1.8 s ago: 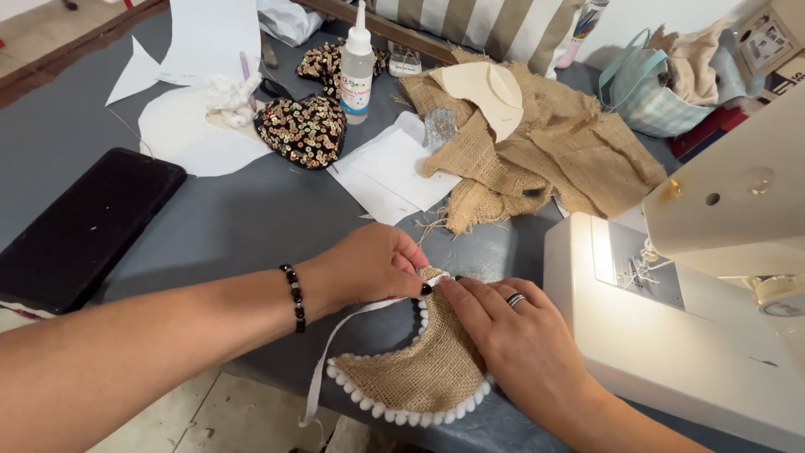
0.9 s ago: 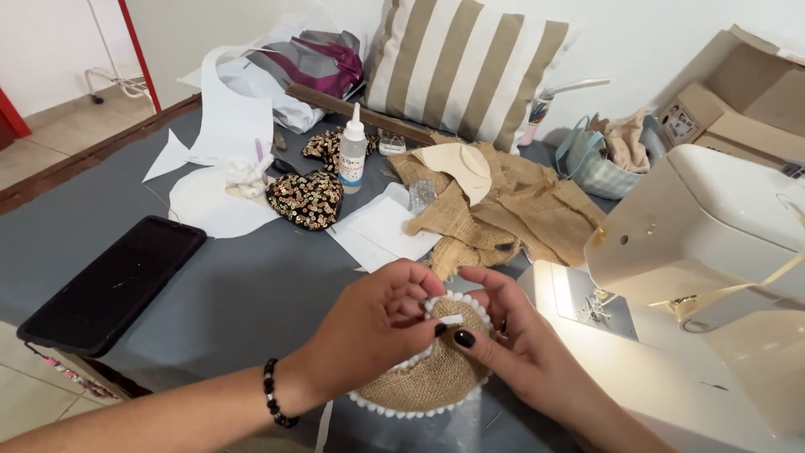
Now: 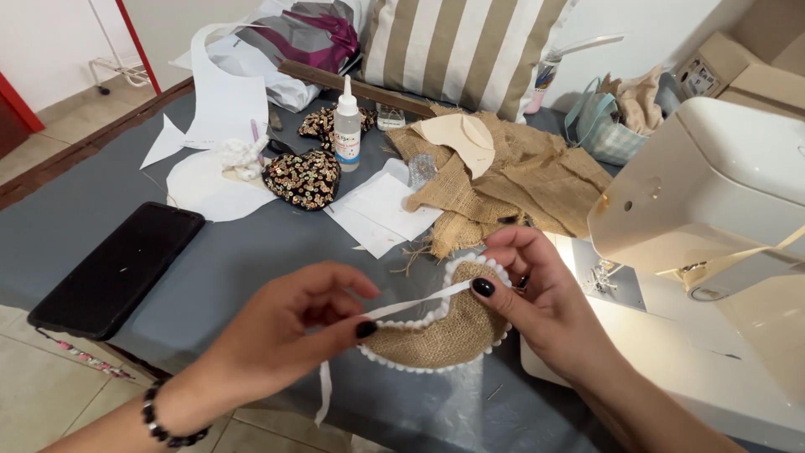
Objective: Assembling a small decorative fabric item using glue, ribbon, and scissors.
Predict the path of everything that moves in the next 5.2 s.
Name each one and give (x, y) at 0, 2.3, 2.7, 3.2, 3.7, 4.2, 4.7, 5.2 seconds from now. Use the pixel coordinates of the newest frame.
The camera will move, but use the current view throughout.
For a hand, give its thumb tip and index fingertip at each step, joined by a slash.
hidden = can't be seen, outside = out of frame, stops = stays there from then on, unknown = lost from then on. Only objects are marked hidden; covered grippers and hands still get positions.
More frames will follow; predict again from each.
burlap crescent with white pom-pom trim: (447, 335) (437, 322) (415, 331) (408, 329) (403, 328) (402, 329) (411, 341) (392, 363)
white ribbon: (384, 311) (291, 383) (293, 403) (314, 421) (317, 427) (325, 435) (279, 385) (263, 398)
left hand: (368, 327)/(376, 301) outside (427, 366)/(418, 363) (427, 362)/(427, 350) (429, 357)/(436, 349) (432, 362)/(445, 351) (392, 414)/(412, 386) (379, 418)/(396, 404)
right hand: (482, 287)/(487, 246) (493, 258)/(504, 230) (469, 279)/(481, 245) (460, 278)/(461, 253) (458, 279)/(460, 253) (458, 280)/(459, 255) (453, 282)/(453, 259) (449, 294)/(435, 268)

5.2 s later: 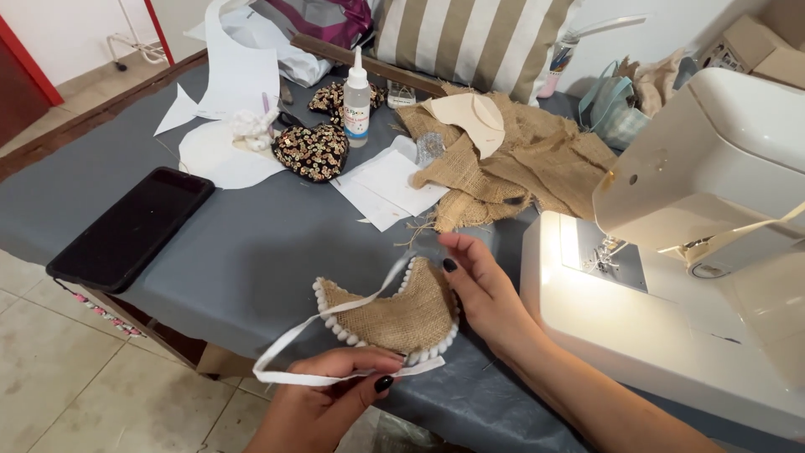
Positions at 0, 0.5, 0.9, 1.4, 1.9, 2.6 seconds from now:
white ribbon: (270, 354) (254, 358) (262, 346) (392, 401) (428, 401) (468, 404)
left hand: (380, 379)/(397, 368) (363, 359)/(372, 345) (381, 320)/(380, 290) (385, 256)/(373, 263) (411, 260)/(424, 255) (437, 283)/(455, 274)
right hand: (454, 269)/(441, 244) (402, 260)/(378, 270) (407, 281)/(393, 274) (517, 340)/(489, 340) (574, 372)/(560, 371) (460, 280)/(455, 280)

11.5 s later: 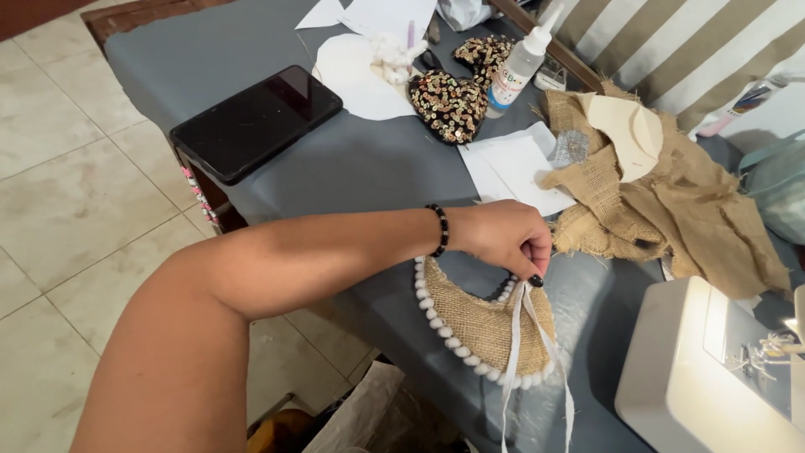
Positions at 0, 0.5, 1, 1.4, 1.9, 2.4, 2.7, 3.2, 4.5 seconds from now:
white ribbon: (511, 377) (509, 381) (507, 398) (502, 398) (521, 373) (518, 361) (513, 375) (541, 431) (553, 444)
left hand: (535, 282)/(539, 277) (535, 282)/(537, 277) (549, 282)/(546, 279) (589, 282)/(581, 280) (612, 273)/(615, 275) (593, 283)/(608, 272) (584, 274)/(593, 273) (585, 288)/(598, 294) (587, 290)/(583, 299)

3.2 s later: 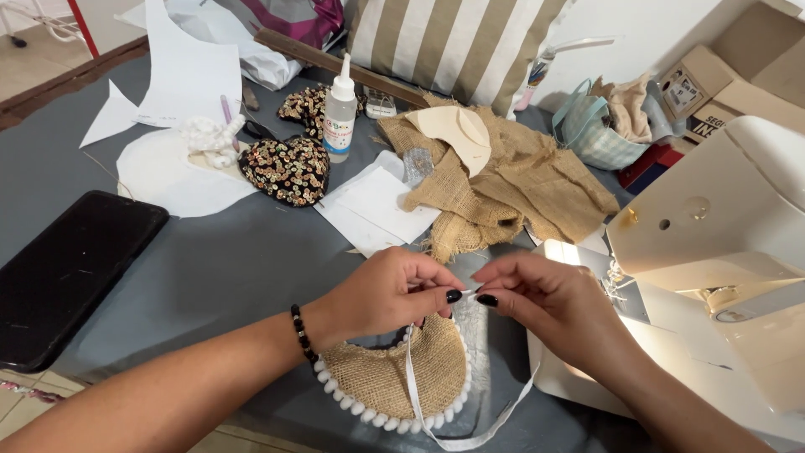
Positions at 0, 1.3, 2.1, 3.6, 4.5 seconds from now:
burlap crescent with white pom-pom trim: (399, 381) (399, 381) (399, 381) (420, 419) (456, 366)
white ribbon: (463, 444) (466, 452) outside outside outside
left hand: (451, 296)/(466, 294) (451, 298)/(454, 305) (449, 362)/(444, 328) (486, 381)/(477, 373) (473, 353)/(473, 348)
right hand: (489, 296)/(475, 284) (472, 311)/(470, 307) (527, 370)/(519, 372) (514, 384)/(526, 389) (512, 362)/(520, 361)

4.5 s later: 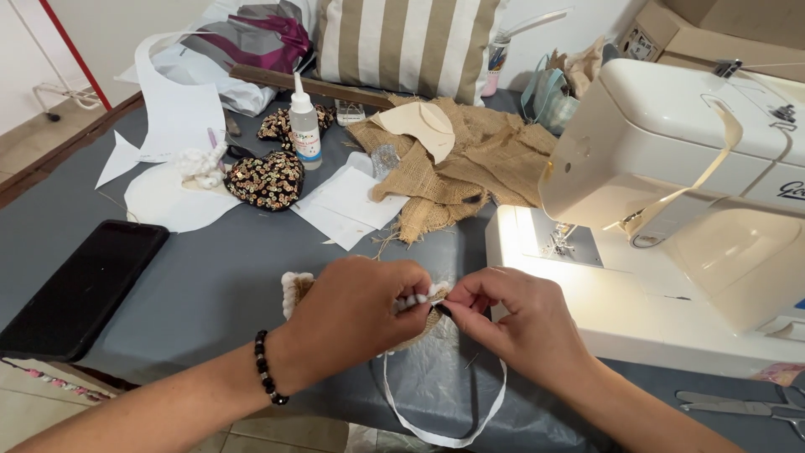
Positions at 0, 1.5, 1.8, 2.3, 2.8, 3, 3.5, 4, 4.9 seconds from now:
burlap crescent with white pom-pom trim: (409, 321) (350, 332) stops
white ribbon: (450, 442) (446, 380) (446, 380) (446, 380) (446, 380) (446, 380) (446, 380) (446, 380) (458, 386)
clear glue bottle with white nozzle: (304, 128) (275, 69) (248, 224) outside outside outside outside outside (707, 335)
left hand: (416, 306)/(417, 302) (280, 221)/(284, 209) (280, 308)/(253, 211) outside outside outside outside outside (361, 304)/(362, 321)
right hand: (450, 308)/(456, 306) (273, 105)/(289, 81) (297, 294)/(285, 149) outside outside outside outside outside (802, 385)/(782, 296)

